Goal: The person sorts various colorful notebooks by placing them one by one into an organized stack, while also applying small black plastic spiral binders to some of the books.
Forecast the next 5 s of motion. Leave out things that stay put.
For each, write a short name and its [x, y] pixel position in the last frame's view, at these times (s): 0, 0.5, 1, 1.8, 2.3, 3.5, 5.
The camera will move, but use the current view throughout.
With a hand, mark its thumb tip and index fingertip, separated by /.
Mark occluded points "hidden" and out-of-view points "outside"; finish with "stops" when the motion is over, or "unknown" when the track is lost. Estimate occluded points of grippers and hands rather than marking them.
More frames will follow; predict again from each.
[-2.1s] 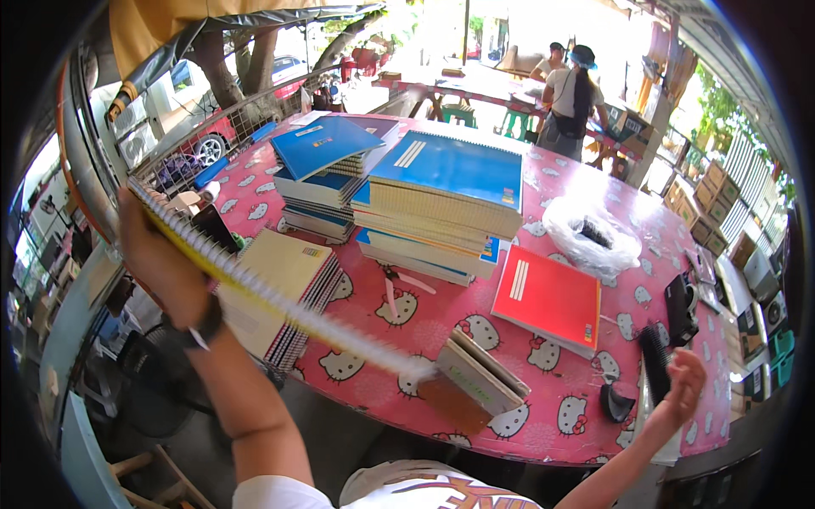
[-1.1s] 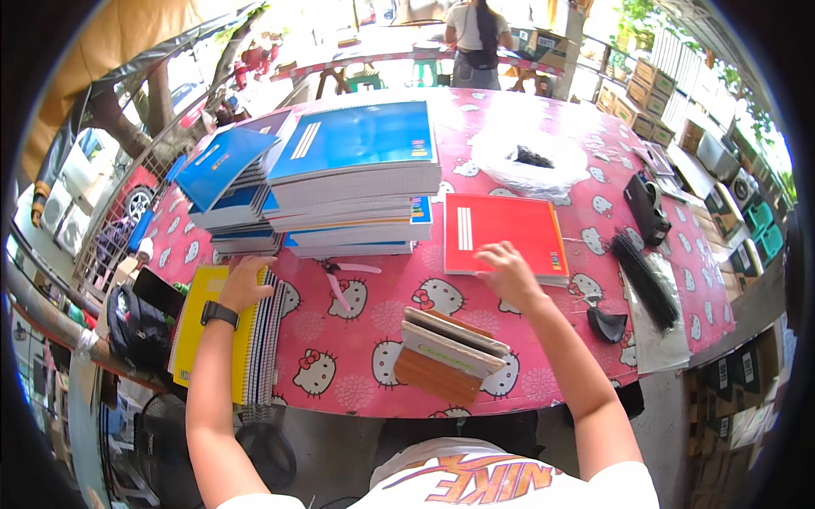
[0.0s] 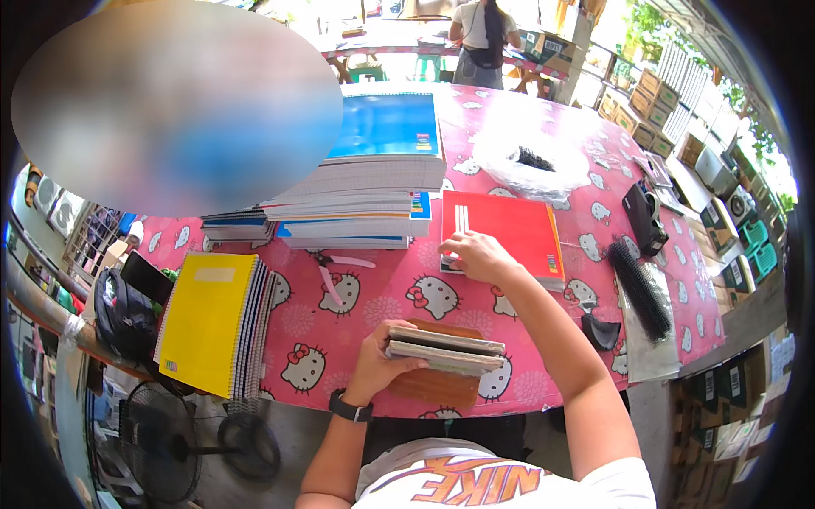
red notebook: [502, 237] [578, 208] [504, 303] [474, 315] [441, 321] [418, 305] [453, 331]
left hand: [426, 363]/[413, 330] [429, 356]/[409, 322] [394, 315]/[391, 288] [312, 337]/[302, 310] [325, 277]/[329, 246] [556, 360]/[550, 321] [514, 381]/[519, 386]
right hand: [454, 266]/[443, 251] [605, 201]/[619, 180] [460, 411]/[453, 381] [519, 340]/[523, 326] [605, 296]/[606, 288] [642, 287]/[643, 261] [567, 384]/[557, 370]

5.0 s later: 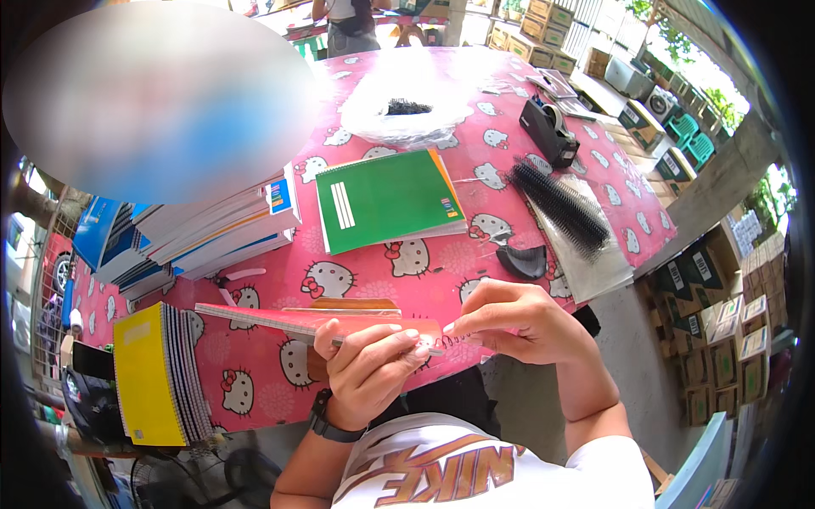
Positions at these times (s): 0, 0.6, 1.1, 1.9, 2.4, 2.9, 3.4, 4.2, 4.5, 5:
red notebook: [312, 324] [312, 306] [315, 305] [302, 319] [307, 317] [298, 317] [318, 326] [310, 321] [310, 324] [319, 324]
black curved rubber pad: [522, 261] [522, 261] [522, 261] [507, 260] [532, 408] [445, 276] [449, 301] [394, 281] [377, 267] [349, 261]
black spiral coil: [478, 336] [482, 290] [487, 289] [499, 334] [502, 307] [506, 318] [499, 332] [456, 315] [447, 313] [393, 305]
left hand: [415, 352]/[419, 357] [419, 307]/[427, 303] [427, 299]/[427, 294] [426, 334]/[415, 327] [426, 315]/[411, 313] [420, 320]/[407, 311] [388, 330]/[365, 322] [366, 318]/[332, 301] [372, 326]/[324, 287] [334, 307]/[241, 265]
right hand: [477, 339]/[453, 331] [471, 300]/[451, 289] [466, 310]/[449, 275] [490, 272]/[528, 244] [587, 419]/[504, 394] [475, 273]/[426, 265] [468, 316]/[426, 294] [406, 284]/[392, 266] [375, 302]/[375, 259] [353, 277]/[346, 258]

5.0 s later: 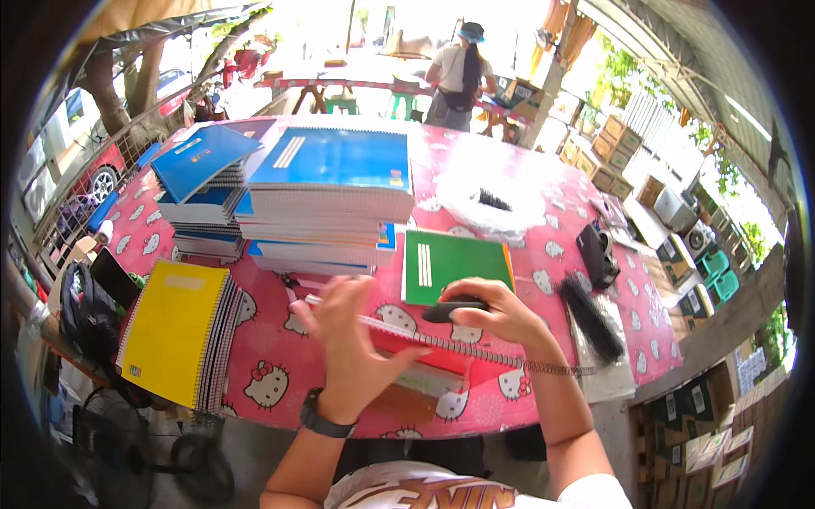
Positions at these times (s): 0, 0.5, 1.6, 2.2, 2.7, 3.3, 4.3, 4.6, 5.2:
red notebook: [414, 350] [410, 347] [414, 347] [409, 342] [424, 357] [456, 380] [473, 353] [228, 253] [174, 336]
black curved rubber pad: [455, 309] [437, 306] [383, 305] [383, 287] [548, 333] [547, 347] stops
black spiral coil: [478, 352] [468, 352] [445, 357] [433, 346] [446, 347] [517, 375] [483, 338] hidden hidden
left hand: [425, 341]/[370, 277] [355, 319]/[334, 290] [339, 312]/[321, 282] [335, 311]/[323, 284] [338, 313]/[337, 299] [476, 360]/[465, 344] [436, 332]/[426, 323] [101, 315]/[113, 296] [114, 364]/[112, 353]
right hand: [457, 321]/[442, 307] [431, 331]/[425, 302] [393, 308]/[379, 291] [387, 293]/[368, 286] [529, 338]/[550, 327] [499, 382]/[507, 352] [524, 352]/[554, 280] [635, 324]/[639, 301] [238, 299]/[239, 283]

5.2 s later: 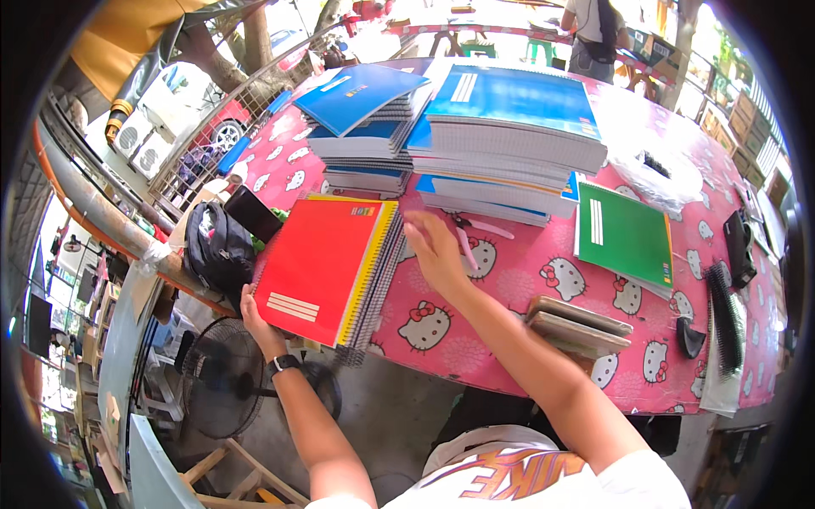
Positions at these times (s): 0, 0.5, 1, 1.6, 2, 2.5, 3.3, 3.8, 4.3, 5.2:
wooden binding stand: [573, 333] [573, 333] [573, 333] [573, 333] [573, 333] [573, 333] [573, 333] [573, 333] [585, 353] [595, 350]
bunch of blue spiral notebooks: [359, 98] [359, 98] [359, 98] [359, 98] [359, 98] [359, 98] [359, 98] [359, 98] [359, 98] [372, 84]
left hand: [246, 297]/[244, 286] [239, 299]/[252, 285] [246, 301]/[249, 287] [248, 300]/[253, 288] [251, 296]/[258, 288] [327, 332]/[321, 327] [510, 373]/[527, 370] [521, 372]/[536, 368] [535, 294]/[530, 243] [377, 91]/[372, 107]
right hand: [407, 236]/[408, 220] [376, 209]/[379, 203] [375, 207]/[376, 203] [380, 207]/[375, 203] [365, 263]/[366, 244] outside unknown

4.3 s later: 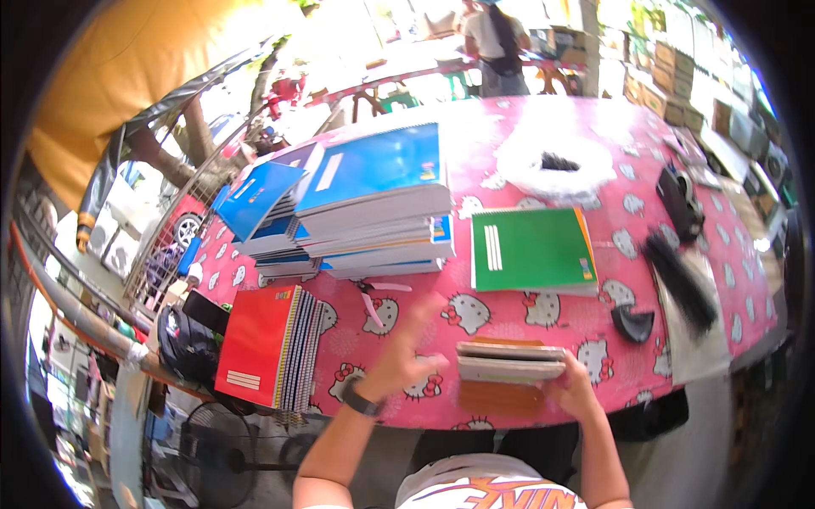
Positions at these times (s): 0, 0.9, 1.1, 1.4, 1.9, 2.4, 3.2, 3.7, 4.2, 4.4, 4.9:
green notebook: [530, 248] [530, 248] [530, 248] [530, 248] [522, 251] [533, 252] [470, 349] [454, 349] [480, 354] [478, 350] [490, 352]
black spiral coil: hidden hidden hidden hidden hidden hidden hidden hidden hidden [662, 268] [604, 379]
bunch of blue spiral notebooks: [259, 197] [266, 185] stops
left hand: [425, 338]/[409, 294] [275, 187]/[275, 202] [260, 194]/[267, 211] [455, 288]/[451, 284] [474, 259]/[467, 244] [442, 303]/[414, 250] [378, 326]/[377, 304] [357, 300]/[371, 290] [555, 399]/[536, 340] [561, 386]/[546, 354] [563, 382]/[564, 357]
right hand: [538, 388]/[545, 355] [556, 379]/[556, 356] [551, 382]/[552, 356] [596, 325]/[592, 305] [576, 282]/[585, 270] [591, 331]/[601, 301] [544, 390]/[551, 360] [649, 283]/[654, 279] [649, 276]/[655, 264] [654, 277]/[657, 262] [600, 389]/[595, 362]

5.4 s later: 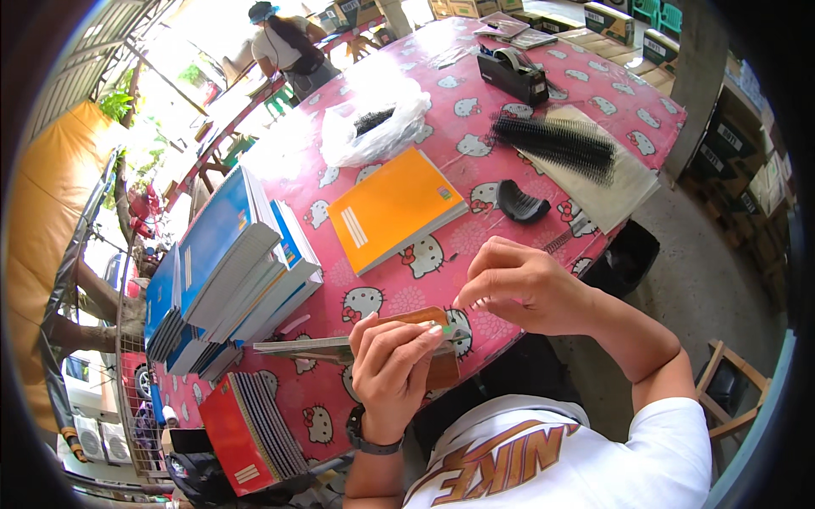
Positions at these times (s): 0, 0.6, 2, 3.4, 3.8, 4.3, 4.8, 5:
green notebook: [344, 345] [357, 346] [323, 357] [322, 352] [316, 361] [335, 353] [341, 357] [344, 356]
black curved rubber pad: [522, 202] [522, 202] [509, 212] [505, 283] [455, 284] [446, 284] [416, 273] [408, 283]
black spiral coil: [528, 261] [529, 259] [512, 330] [525, 288] [507, 305] [501, 310] [463, 315] [444, 321]
left hand: [434, 339]/[438, 329] [434, 353]/[439, 351] [463, 333]/[450, 321] [460, 327]/[447, 309] [445, 334]/[421, 325] [431, 338]/[399, 339] [405, 341]/[370, 340] [403, 339]/[360, 322]
right hand: [483, 309]/[468, 303] [478, 327]/[459, 331] [517, 227]/[517, 207] [555, 253]/[491, 268] [482, 280]/[442, 285] [467, 323]/[437, 289] [426, 306]/[415, 277] [411, 315]/[405, 287]

